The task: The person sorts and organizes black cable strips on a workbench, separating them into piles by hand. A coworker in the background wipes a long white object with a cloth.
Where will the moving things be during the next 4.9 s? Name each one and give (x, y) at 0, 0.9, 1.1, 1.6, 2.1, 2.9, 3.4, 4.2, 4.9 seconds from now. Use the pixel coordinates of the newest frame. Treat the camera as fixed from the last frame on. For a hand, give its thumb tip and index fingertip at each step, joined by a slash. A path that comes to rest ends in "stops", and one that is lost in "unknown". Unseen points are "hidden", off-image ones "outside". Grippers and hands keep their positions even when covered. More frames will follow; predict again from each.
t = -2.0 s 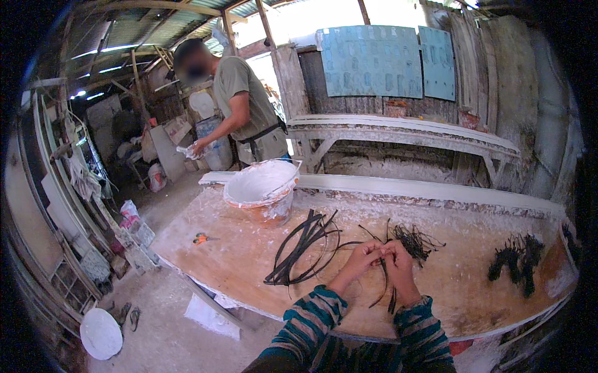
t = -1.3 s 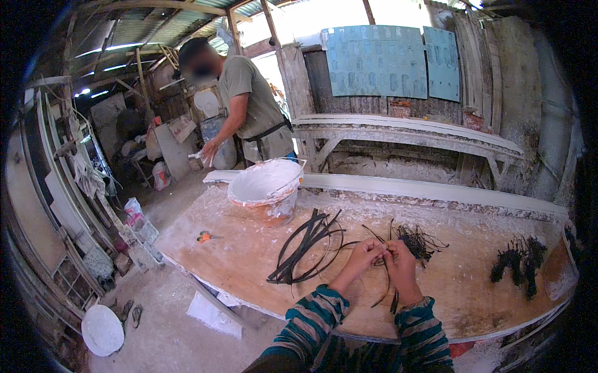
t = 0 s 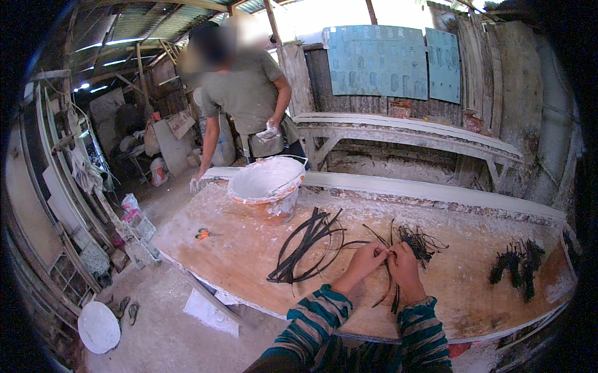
black strip split into thin strands: (388, 250) (387, 251) (388, 252) (390, 254) (394, 256) (390, 254) (391, 258) (389, 262) (388, 244)
left hand: (386, 252)/(384, 251) (384, 251)/(386, 257) (386, 251)/(387, 258) (389, 254)/(385, 262) (391, 259)/(388, 265) (388, 253)/(386, 260) (389, 256)/(387, 267) (383, 248)/(383, 261) (380, 248)/(379, 235)
right hand: (392, 254)/(392, 251) (392, 256)/(392, 251) (391, 256)/(391, 254) (396, 255)/(395, 261) (400, 258)/(401, 265) (393, 252)/(391, 260) (396, 255)/(399, 265) (396, 253)/(396, 259) (394, 247)/(393, 241)

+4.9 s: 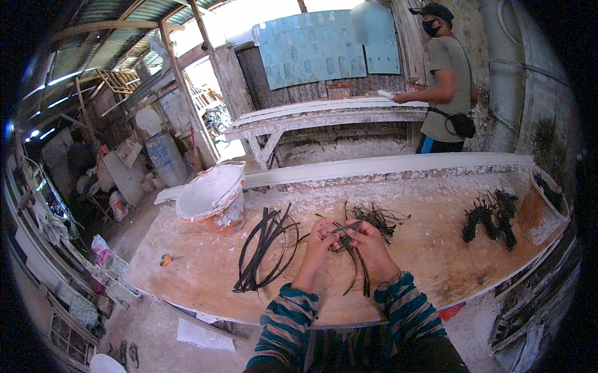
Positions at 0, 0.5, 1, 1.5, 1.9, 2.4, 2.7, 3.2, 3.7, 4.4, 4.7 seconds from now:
black strip split into thin strands: (344, 228) (348, 232) (344, 234) (362, 234) (336, 231) (317, 238) (332, 235) (359, 234) (323, 239) (332, 242) (345, 234)
left hand: (337, 235)/(333, 221) (330, 232)/(329, 229) (329, 228)/(326, 236) (353, 248)/(349, 249) (317, 231)/(315, 231) (303, 231)/(301, 229) (325, 239)/(323, 238) (353, 245)/(347, 246) (311, 228)/(311, 227) (324, 230)/(323, 228) (334, 238)/(334, 236)
right hand: (350, 231)/(348, 224) (367, 219)/(363, 213) (355, 229)/(355, 222) (369, 223)/(371, 215) (351, 230)/(350, 227) (332, 251)/(326, 247) (342, 239)/(344, 238) (370, 220)/(369, 217) (334, 251)/(335, 248) (339, 255)/(338, 253) (354, 236)/(356, 233)

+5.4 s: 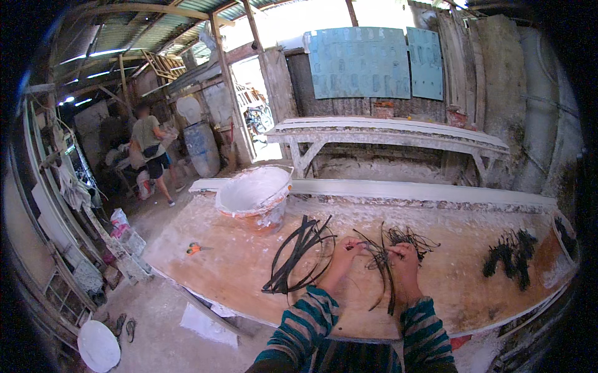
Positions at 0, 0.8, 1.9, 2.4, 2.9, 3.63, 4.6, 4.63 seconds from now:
black strip split into thin strands: (377, 252) (364, 256) (367, 255) (373, 256) (396, 255) (372, 260) (368, 257) (365, 259)
left hand: (364, 245)/(361, 245) (353, 246)/(355, 243) (354, 240)/(354, 238) (365, 250)/(365, 249) (388, 268)/(387, 267) (366, 248)/(364, 244) (359, 245)/(358, 245) (359, 244)/(358, 244)
right hand: (392, 254)/(391, 250) (371, 270)/(369, 267) (374, 267)/(373, 264) (377, 263)/(380, 262) (408, 243)/(408, 239) (375, 268)/(376, 264) (372, 272)/(372, 265) (370, 274)/(369, 267)

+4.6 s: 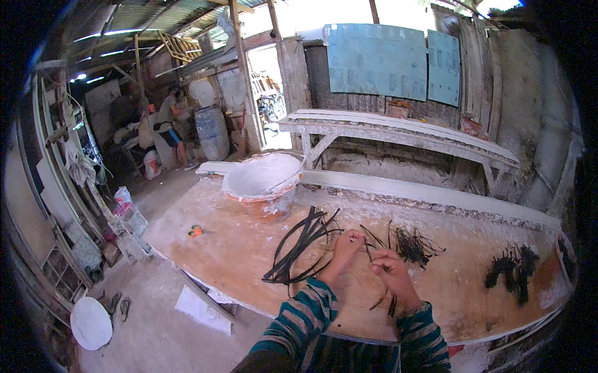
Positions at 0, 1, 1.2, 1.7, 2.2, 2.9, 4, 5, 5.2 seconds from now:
black strip split into thin strands: (370, 254) (397, 253) (386, 253) (368, 255) (390, 255) (404, 254) (377, 252) (401, 249) (386, 254)
left hand: (365, 238)/(364, 238) (388, 262)/(383, 263) (375, 245)/(373, 244) (364, 240)/(363, 236) (382, 255)/(383, 254) (401, 270)/(397, 273) (365, 236)/(365, 237) (395, 261)/(391, 267) (375, 241)/(376, 245)
right hand: (374, 270)/(373, 263) (406, 247)/(407, 242) (403, 247)/(403, 245) (373, 269)/(370, 265) (397, 249)/(400, 252) (410, 242)/(412, 238) (388, 257)/(386, 255) (409, 245)/(410, 242) (402, 247)/(405, 245)

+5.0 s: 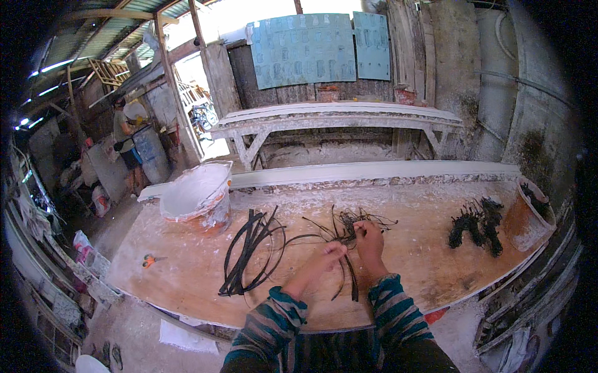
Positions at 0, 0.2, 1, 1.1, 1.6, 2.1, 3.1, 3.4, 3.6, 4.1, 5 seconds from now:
black strip split into thin strands: (349, 235) (335, 243) (328, 246) (333, 246) (344, 241) (336, 244) (332, 248) stops
long curved black strip: (341, 263) (341, 263) (341, 263) (341, 263) (341, 263) (316, 260) (316, 257) (314, 256) (310, 258) (311, 250) (304, 241)
left hand: (345, 249)/(342, 256) (319, 233)/(322, 237) (299, 227)/(299, 226) (303, 228)/(303, 224) (301, 242)/(301, 234) (302, 241)/(302, 235) (312, 232)/(310, 229) (308, 228)/(306, 225) (307, 227)/(306, 225) (294, 223)/(293, 220) (269, 219)/(268, 217)
right hand: (358, 228)/(358, 225) (351, 232)/(353, 230) (335, 245)/(337, 245) (346, 236)/(348, 235) (367, 225)/(370, 222) (351, 237)/(353, 232) (336, 243)/(338, 233) (338, 242)/(337, 235) (334, 244)/(332, 236) (342, 237)/(336, 244) (363, 223)/(358, 228)

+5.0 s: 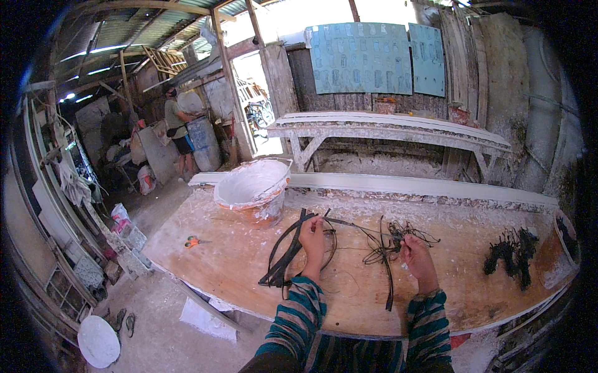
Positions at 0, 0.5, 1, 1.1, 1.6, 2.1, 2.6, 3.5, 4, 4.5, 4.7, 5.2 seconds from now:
long curved black strip: (372, 234) (383, 222) (395, 207) (396, 206) (390, 224) (389, 228) (389, 221) (373, 232) (380, 234) (380, 231) (378, 232) (394, 214)
left hand: (320, 220)/(319, 218) (331, 225)/(330, 225) (346, 231)/(346, 231) (347, 230)/(348, 231) (350, 239)/(352, 232) (346, 239)/(347, 234) (342, 235)/(341, 234) (372, 245)/(376, 244) (376, 249)/(378, 246) (374, 247)/(377, 242) (375, 247)/(377, 241) (359, 247)/(359, 237)
right hand: (408, 236)/(403, 240) (422, 233)/(420, 229) (432, 229)/(427, 222) (432, 229)/(427, 221) (434, 229)/(429, 222) (436, 229)/(432, 222) (433, 230)/(430, 225) (386, 247)/(385, 248) (381, 251)/(381, 249) (383, 249)/(384, 245) (382, 250)/(382, 242) (403, 239)/(405, 223)

